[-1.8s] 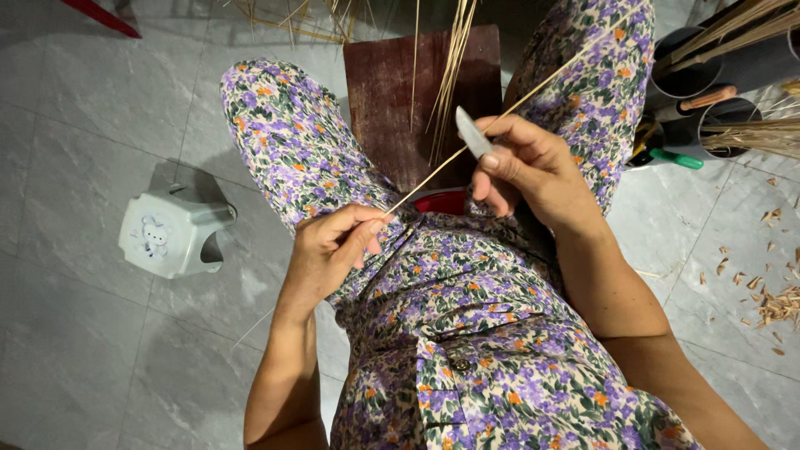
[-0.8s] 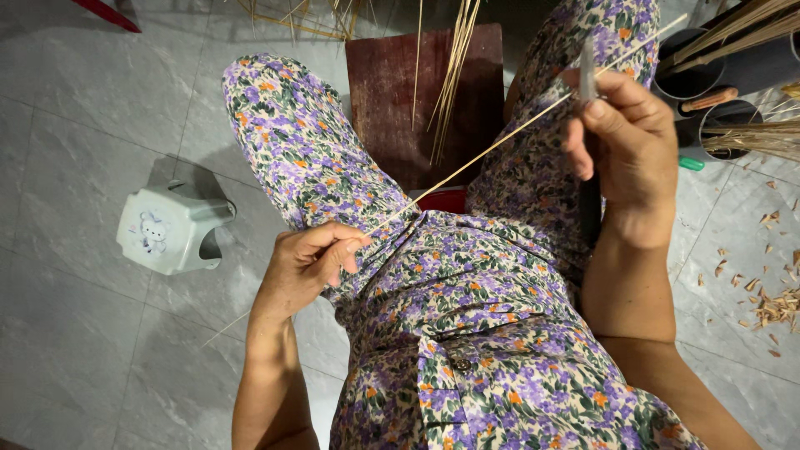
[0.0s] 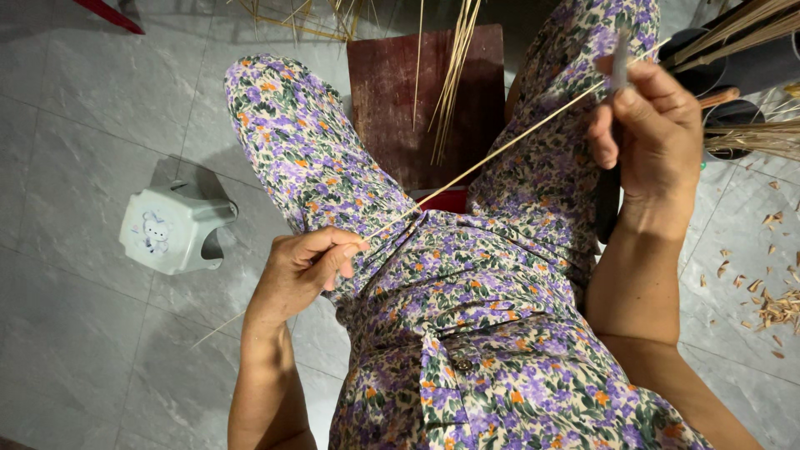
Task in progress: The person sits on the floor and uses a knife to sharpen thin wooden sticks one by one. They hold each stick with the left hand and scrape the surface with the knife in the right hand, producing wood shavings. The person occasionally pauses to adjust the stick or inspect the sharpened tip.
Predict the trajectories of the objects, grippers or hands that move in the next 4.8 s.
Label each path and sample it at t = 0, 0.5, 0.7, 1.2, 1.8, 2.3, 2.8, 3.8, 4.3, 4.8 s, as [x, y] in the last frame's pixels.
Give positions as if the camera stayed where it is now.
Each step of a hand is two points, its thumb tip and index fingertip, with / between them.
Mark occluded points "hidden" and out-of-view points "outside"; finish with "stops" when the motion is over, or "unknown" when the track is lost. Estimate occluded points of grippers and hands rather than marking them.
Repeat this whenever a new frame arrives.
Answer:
small knife with black handle: [615, 125] [649, 125] [569, 149] [517, 167] [611, 134] [467, 191] [469, 184] [503, 166] [528, 149] [552, 84]
thin wooden stick: [431, 196] [397, 191] [399, 175] [404, 174] [397, 173] [434, 164] [430, 169] [436, 171] [431, 175] [418, 23]
left hand: [348, 246]/[359, 244] [332, 239]/[344, 237] [334, 233]/[344, 230] [344, 230]/[354, 229] [344, 229]/[355, 227] [401, 205]/[411, 199] [387, 213]/[395, 213] [383, 220]/[392, 223] [388, 214]/[399, 212] [415, 37]/[424, 31]
right hand: [628, 84]/[614, 71] [663, 75]/[663, 36] [567, 128]/[557, 74] [509, 146]/[502, 94] [619, 85]/[643, 37] [465, 175]/[446, 143] [463, 169]/[446, 147] [502, 154]/[485, 118] [520, 127]/[507, 95] [555, 35]/[545, 3]

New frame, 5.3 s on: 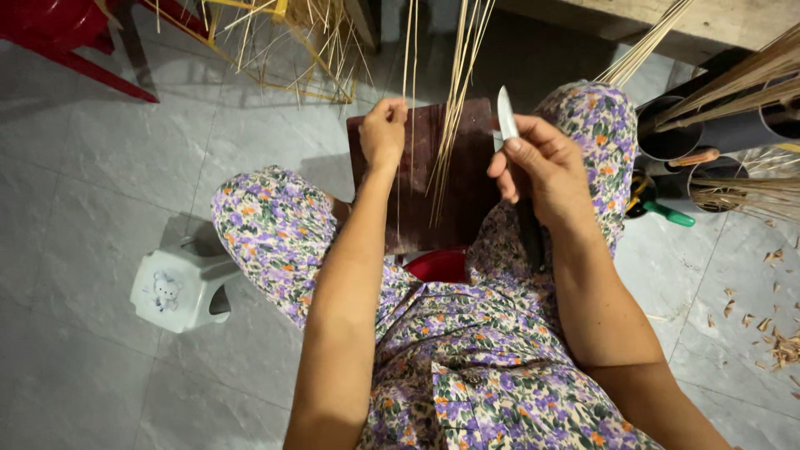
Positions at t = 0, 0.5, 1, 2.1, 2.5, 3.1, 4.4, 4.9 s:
small knife with black handle: [518, 172] [508, 177] [548, 158] [601, 125] [544, 138] [539, 137] [526, 148] [457, 193]
thin wooden stick: [405, 81] [416, 63] stops
thin wooden stick: hidden hidden hidden hidden [452, 92] [457, 88] [397, 89] [409, 111]
left hand: [410, 86]/[405, 83] [442, 91]/[425, 66] [531, 206]/[531, 188] [495, 104]/[497, 98] [466, 76]/[448, 77] [463, 74]/[456, 76] [384, 45]/[394, 45] [385, 54]/[394, 66]
right hand: [511, 139]/[497, 123] [500, 151]/[492, 122] [556, 131]/[546, 123] [594, 127]/[573, 110] [535, 148]/[522, 127] [528, 144]/[515, 125] [519, 145]/[511, 137] [439, 205]/[439, 195]

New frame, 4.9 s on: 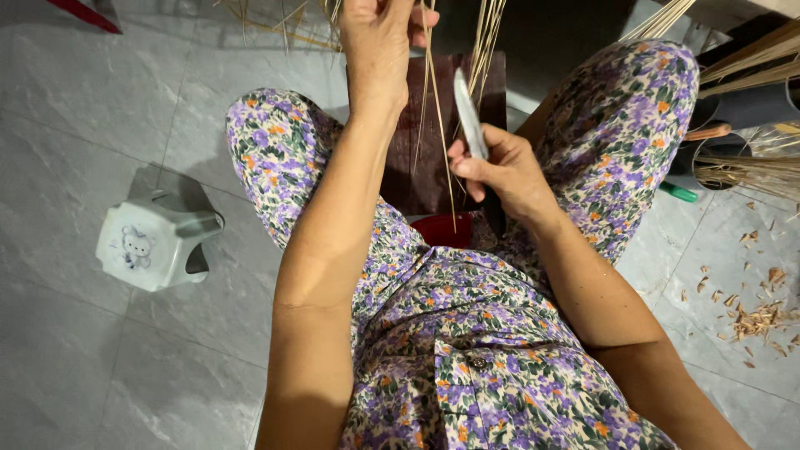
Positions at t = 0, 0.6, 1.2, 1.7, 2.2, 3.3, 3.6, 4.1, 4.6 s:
small knife with black handle: [478, 153] [481, 145] [735, 132] [549, 200] [546, 174] [507, 209] [506, 209] [525, 191] [614, 150]
thin wooden stick: [429, 53] [453, 63] [404, 15] [499, 101] [512, 138] [512, 173] [513, 170] [519, 172] [510, 181]
left hand: outside [463, 16]/[466, 6] outside [385, 102]/[385, 99] [480, 224]/[495, 211] [467, 204]/[470, 197] [464, 209]/[465, 203] [448, 219]/[448, 215] [431, 227]/[432, 223]
right hand: [457, 166]/[456, 155] [460, 156]/[460, 155] [745, 105]/[751, 91] [552, 197]/[541, 141] [544, 163]/[523, 121] [507, 202]/[489, 184] [505, 203]/[485, 187] [525, 182]/[512, 171] [630, 121]/[614, 111]

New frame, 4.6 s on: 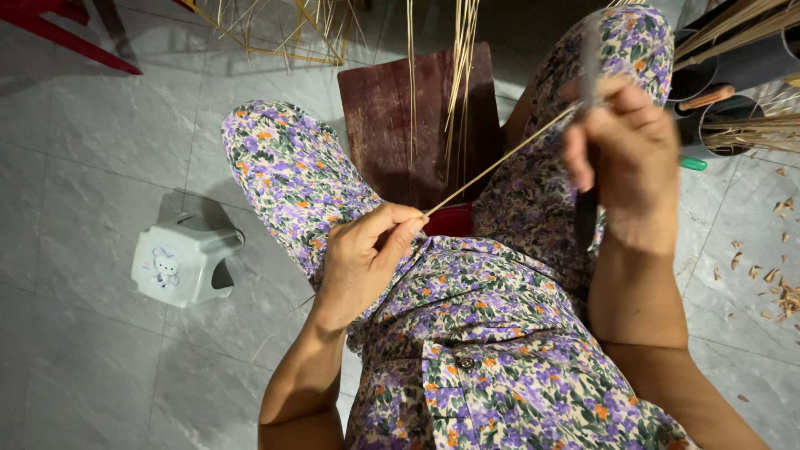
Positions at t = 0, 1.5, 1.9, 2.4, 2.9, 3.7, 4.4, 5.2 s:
small knife with black handle: [588, 131] [498, 189] [493, 192] [474, 208] [466, 213] [486, 196] [526, 163] [638, 128]
thin wooden stick: [488, 170] [470, 184] [466, 188] [464, 182] [463, 184] [458, 190] [458, 194] [437, 199]
left hand: [417, 221]/[418, 217] [434, 216]/[442, 215] [436, 220]/[444, 210] [433, 214]/[437, 212] [432, 219]/[436, 211] [422, 228]/[429, 223] [407, 234]/[415, 230] [383, 238]/[392, 235]
right hand: [599, 101]/[583, 94] [503, 177]/[487, 163] [494, 185]/[483, 166] [475, 202]/[465, 191] [464, 208]/[456, 195] [485, 187]/[475, 176] [532, 153]/[527, 143] [644, 83]/[646, 84]

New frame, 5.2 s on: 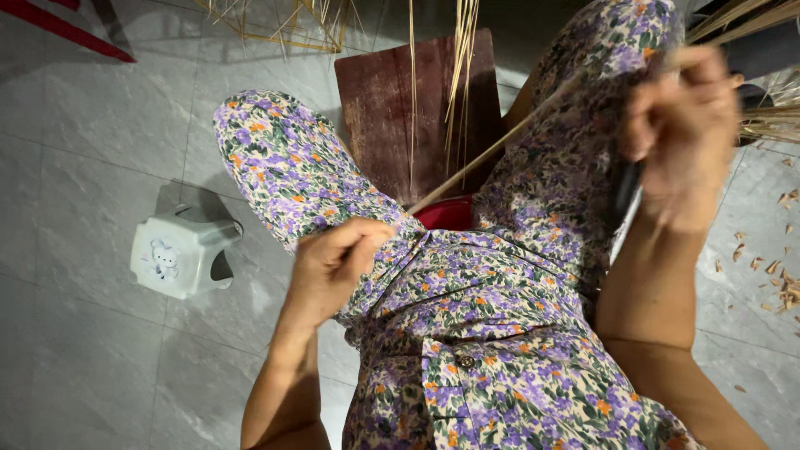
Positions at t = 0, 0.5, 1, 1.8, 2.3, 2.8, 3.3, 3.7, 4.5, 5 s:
small knife with black handle: [648, 119] [512, 151] [535, 130] [529, 130] [530, 129] [528, 127] [528, 126] [525, 124] stops
thin wooden stick: [438, 193] [459, 164] [500, 125] [501, 115] [502, 112] [502, 111] [501, 110] stops
left hand: [382, 233]/[391, 229] [421, 199]/[426, 184] [214, 76]/[254, 89] [253, 52]/[253, 73] [224, 97]/[229, 106] [218, 57]/[233, 96] [223, 61]/[228, 105] [218, 56]/[240, 92] [210, 47]/[247, 73] [206, 58]/[248, 55]
right hand: [656, 71]/[658, 72] [519, 141]/[501, 112] [529, 109]/[513, 98] [521, 104]/[505, 97] [523, 101]/[507, 94] [521, 100]/[503, 90] [519, 100]/[503, 91] [517, 98]/[500, 89] stops

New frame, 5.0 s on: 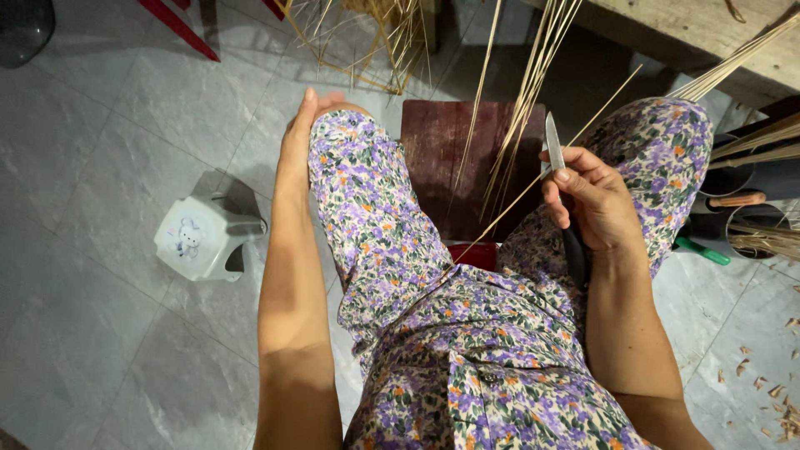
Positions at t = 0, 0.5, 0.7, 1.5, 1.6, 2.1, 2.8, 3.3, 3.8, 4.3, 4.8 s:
small knife with black handle: [562, 194] [563, 194] [566, 190] [625, 181] [558, 197] [514, 222] [589, 204] [601, 199] [542, 232] [523, 240] [523, 237]
thin wooden stick: [541, 175] [542, 175] [545, 173] [490, 193] [505, 192] [500, 205] [515, 214] [541, 205] [527, 218] stops
left hand: [307, 78]/[336, 84] [296, 115]/[326, 115] [298, 123]/[326, 135] [458, 236]/[471, 225] [464, 232]/[478, 223] [463, 233]/[475, 232] [450, 246]/[460, 250] [451, 253]/[468, 238] [490, 235]/[503, 227] [489, 237]/[494, 229] [485, 241]/[495, 236]
right hand: [562, 169]/[547, 157] [562, 169]/[547, 157] [566, 165]/[554, 153] [624, 153]/[630, 115] [556, 188]/[558, 144] [519, 214]/[510, 195] [598, 192]/[593, 172] [600, 190]/[594, 174] [542, 226]/[530, 208] [524, 236]/[512, 213] [532, 230]/[520, 212]

